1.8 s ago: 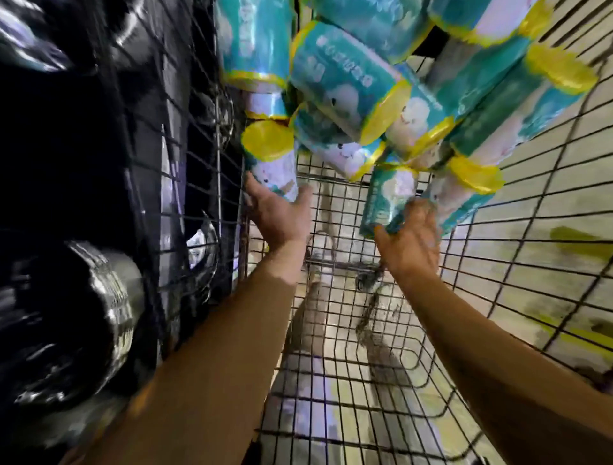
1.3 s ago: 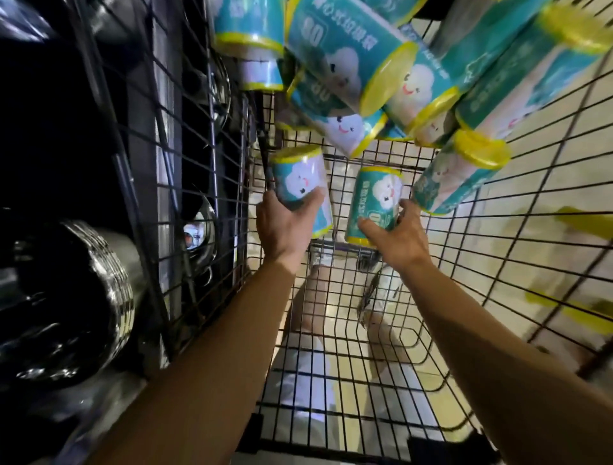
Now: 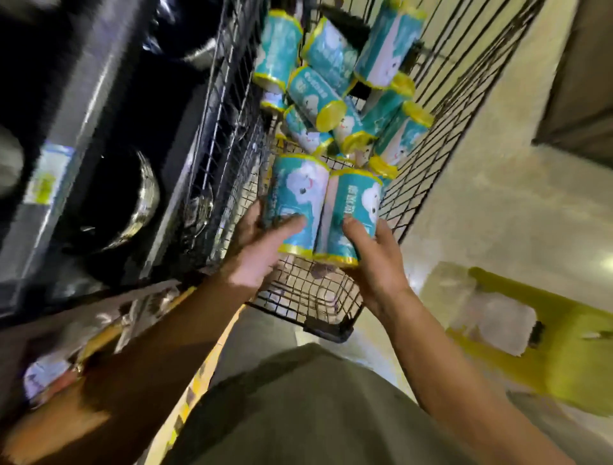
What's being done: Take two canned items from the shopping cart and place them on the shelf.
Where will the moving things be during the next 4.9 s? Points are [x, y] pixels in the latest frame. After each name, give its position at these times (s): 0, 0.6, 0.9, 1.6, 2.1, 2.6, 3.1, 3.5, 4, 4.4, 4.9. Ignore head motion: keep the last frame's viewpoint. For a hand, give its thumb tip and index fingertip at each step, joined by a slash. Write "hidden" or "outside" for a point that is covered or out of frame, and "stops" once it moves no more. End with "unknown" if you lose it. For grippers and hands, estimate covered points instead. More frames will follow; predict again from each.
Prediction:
teal roll with yellow ends: [296, 204] [122, 421] outside outside outside outside outside hidden hidden hidden hidden
teal roll with yellow ends: [349, 217] [284, 313] outside outside outside outside outside hidden hidden hidden hidden
left hand: [310, 224]/[294, 202] outside/[80, 426] outside outside outside outside unknown
right hand: [339, 224]/[342, 216] [290, 386]/[312, 294] outside/[151, 426] outside outside outside unknown

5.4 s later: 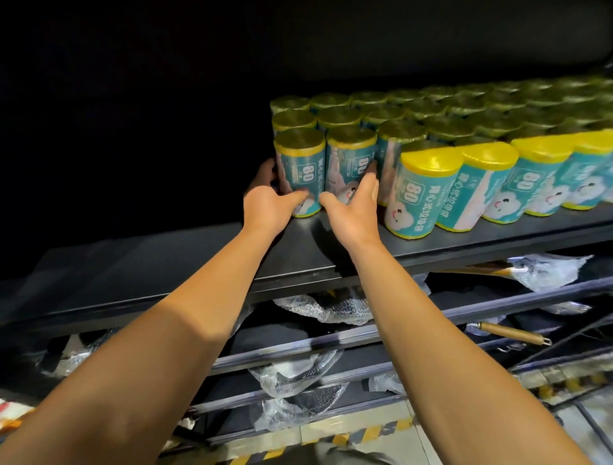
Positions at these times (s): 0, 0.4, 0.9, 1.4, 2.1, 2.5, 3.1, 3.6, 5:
left hand: [309, 190]/[279, 160] [302, 189]/[273, 168] [305, 209]/[281, 181] [518, 370]/[490, 313] outside outside outside outside outside
right hand: [318, 193]/[356, 174] [331, 201]/[369, 175] [337, 219]/[364, 187] [554, 377]/[567, 325] outside outside outside outside outside

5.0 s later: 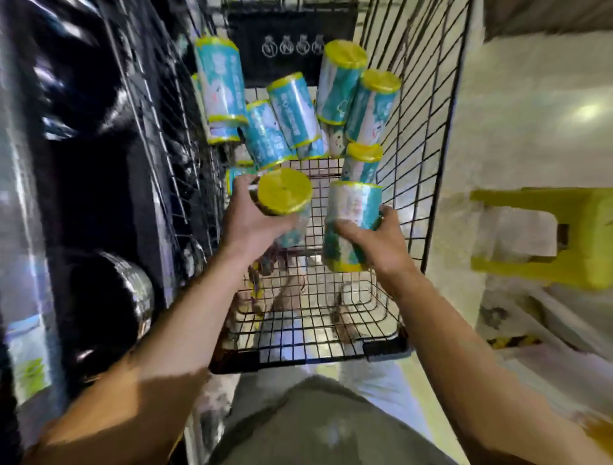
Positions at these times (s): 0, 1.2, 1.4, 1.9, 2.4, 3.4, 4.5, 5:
teal roll with yellow ends: [284, 204] outside outside outside outside outside outside hidden
teal roll with yellow ends: [351, 225] outside outside outside outside outside hidden hidden
left hand: [301, 218]/[263, 180] outside outside outside outside outside outside unknown
right hand: [333, 227]/[364, 212] outside outside outside outside outside outside unknown

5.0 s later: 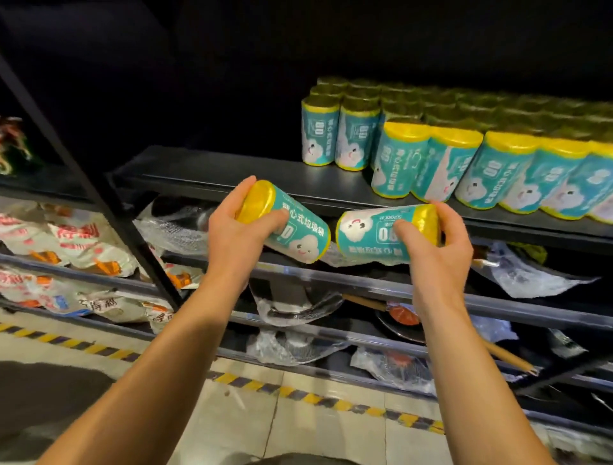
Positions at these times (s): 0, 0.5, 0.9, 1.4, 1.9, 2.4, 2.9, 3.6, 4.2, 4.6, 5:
teal roll with yellow ends: [285, 221] [297, 148] [296, 145] [295, 145] [307, 143] [308, 143] [307, 145] hidden hidden hidden hidden
teal roll with yellow ends: [388, 233] [359, 187] [340, 140] [328, 150] [340, 148] [342, 146] [345, 150] hidden hidden hidden hidden
left hand: [282, 212]/[257, 177] [313, 148]/[299, 119] [314, 151]/[300, 108] [307, 160]/[290, 119] [313, 163]/[301, 138] [311, 162]/[302, 139] [325, 224]/[330, 200] outside/[603, 461] outside outside outside
right hand: [400, 219]/[429, 198] [371, 180]/[407, 161] [344, 144]/[380, 111] [326, 163]/[371, 148] [336, 166]/[370, 158] [338, 165]/[374, 158] [349, 233]/[377, 220] outside outside outside outside

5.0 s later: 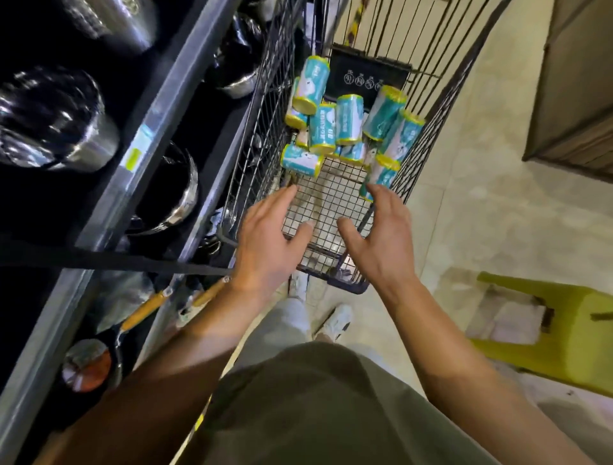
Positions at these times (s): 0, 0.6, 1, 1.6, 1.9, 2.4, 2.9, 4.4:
teal roll with yellow ends: [302, 160] [302, 160] [308, 162] [314, 173] [313, 194] [313, 198] [326, 196] [165, 299]
teal roll with yellow ends: [380, 176] [380, 176] [377, 172] [363, 174] [337, 207] [340, 202] [353, 211] [299, 247]
left hand: [308, 219]/[294, 185] [322, 147]/[318, 140] [317, 167]/[305, 152] [316, 181]/[306, 168] [320, 189]/[307, 194] [304, 197]/[302, 199] [330, 201]/[322, 194] [122, 321]/[91, 275]
right hand: [342, 217]/[367, 187] [351, 164]/[373, 158] [362, 163]/[390, 161] [352, 172]/[368, 156] [335, 188]/[359, 187] [332, 187]/[344, 197] [338, 208]/[360, 201] [285, 242]/[305, 175]

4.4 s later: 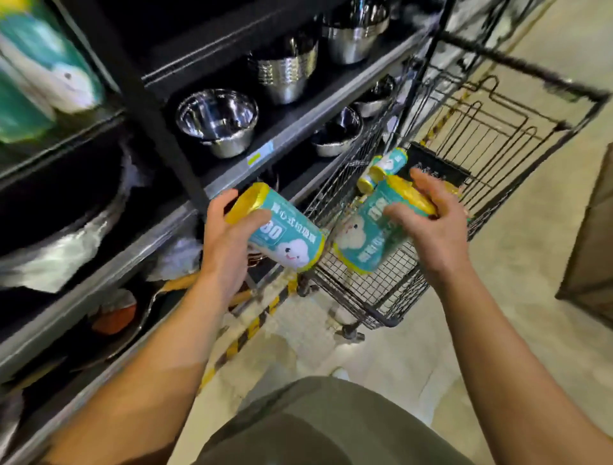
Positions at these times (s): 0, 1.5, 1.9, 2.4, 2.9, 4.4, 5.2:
teal roll with yellow ends: [278, 227] outside hidden hidden hidden hidden hidden
teal roll with yellow ends: [381, 224] outside hidden hidden hidden hidden hidden
right hand: [382, 207]/[408, 173] outside unknown

